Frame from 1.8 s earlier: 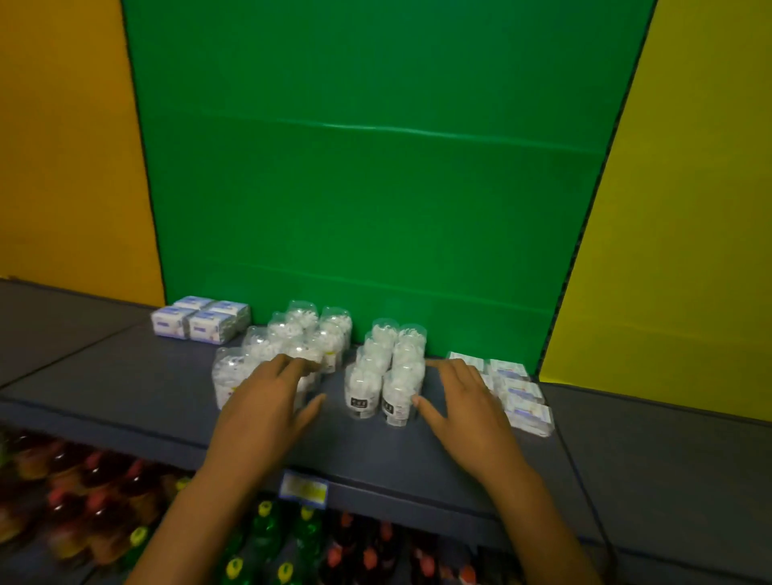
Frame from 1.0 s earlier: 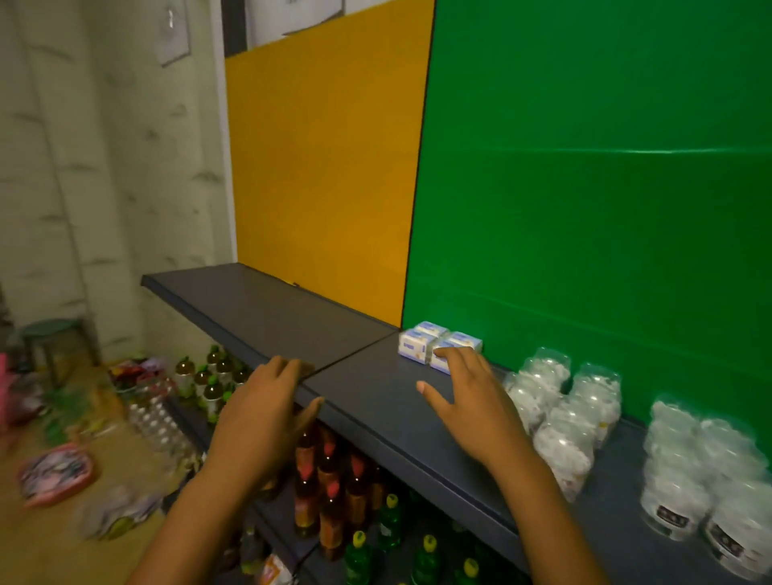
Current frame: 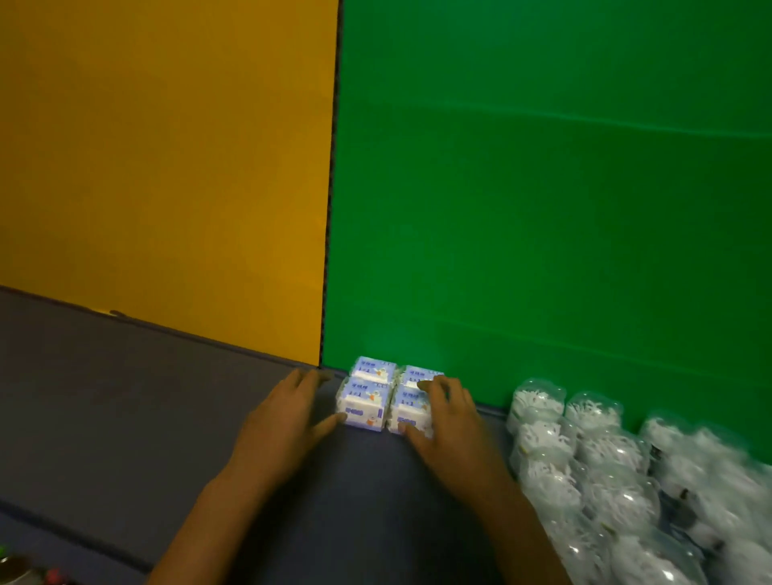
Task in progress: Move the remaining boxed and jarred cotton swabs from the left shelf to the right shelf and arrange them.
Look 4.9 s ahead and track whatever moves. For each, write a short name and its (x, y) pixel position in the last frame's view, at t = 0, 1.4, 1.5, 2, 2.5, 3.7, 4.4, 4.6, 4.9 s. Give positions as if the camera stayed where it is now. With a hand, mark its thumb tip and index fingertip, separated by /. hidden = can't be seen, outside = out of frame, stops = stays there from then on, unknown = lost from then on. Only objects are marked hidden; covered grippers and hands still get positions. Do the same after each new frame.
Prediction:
bunch of four blue-and-white swab boxes: (390, 394) (374, 389) stops
left hand: (347, 412)/(333, 370) (337, 408)/(347, 365) (336, 408)/(344, 362) (329, 409)/(331, 364) (366, 425)/(367, 388) outside/(584, 516) (562, 512)/(558, 473) (559, 471)/(559, 434) (570, 479)/(560, 441)
right hand: (400, 418)/(416, 379) (388, 426)/(413, 371) (388, 427)/(412, 372) (385, 416)/(419, 369) (518, 426)/(529, 385) outside/(665, 532) (697, 536)/(685, 490) (658, 500)/(643, 457) (647, 499)/(642, 473)

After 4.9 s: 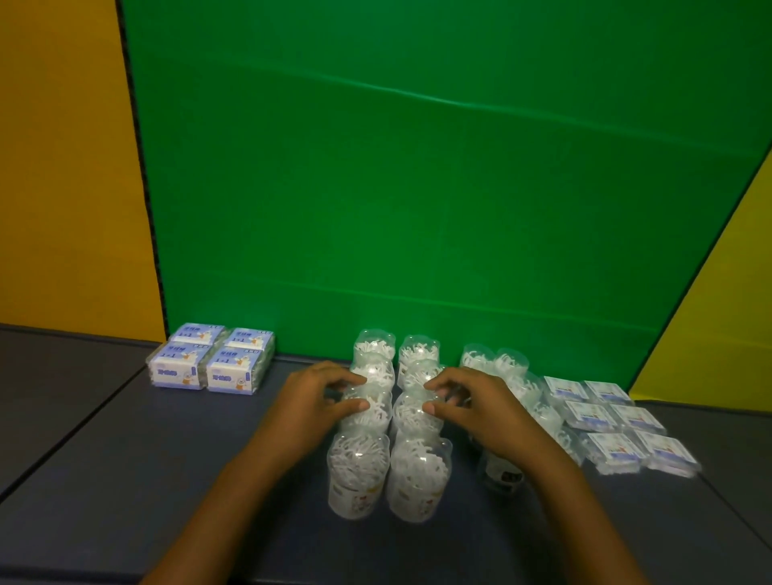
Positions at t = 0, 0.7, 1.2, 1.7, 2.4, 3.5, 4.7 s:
small clear swab jar with black label: (502, 470) (502, 470) (502, 470) (502, 470) (502, 470) (514, 465) (511, 453)
left hand: (367, 403)/(366, 374) (367, 367)/(366, 342) (363, 371)/(362, 348) (363, 336)/(364, 316) (360, 334)/(358, 311) (527, 468)/(528, 439) (535, 457)/(505, 393)
right hand: (425, 407)/(426, 389) (431, 379)/(431, 354) (414, 378)/(416, 356) (425, 351)/(427, 333) (427, 345)/(429, 327) (580, 467)/(569, 447) (569, 468)/(544, 402)

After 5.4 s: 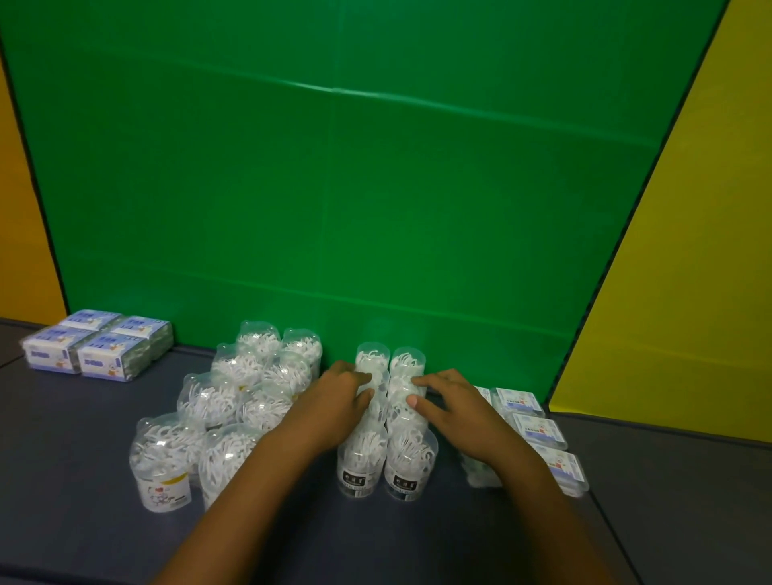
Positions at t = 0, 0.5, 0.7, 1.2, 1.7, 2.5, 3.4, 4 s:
left hand: (372, 387)/(370, 370) (370, 362)/(373, 347) (371, 361)/(374, 347) (422, 359)/(413, 334) (518, 470)/(492, 410) (530, 480)/(471, 384) (504, 474)/(491, 406) (503, 471)/(495, 409)
right hand: (409, 395)/(410, 376) (408, 367)/(414, 352) (407, 365)/(411, 355) (468, 388)/(469, 368) (557, 477)/(557, 435) (560, 491)/(544, 406) (556, 486)/(547, 410) (555, 485)/(546, 414)

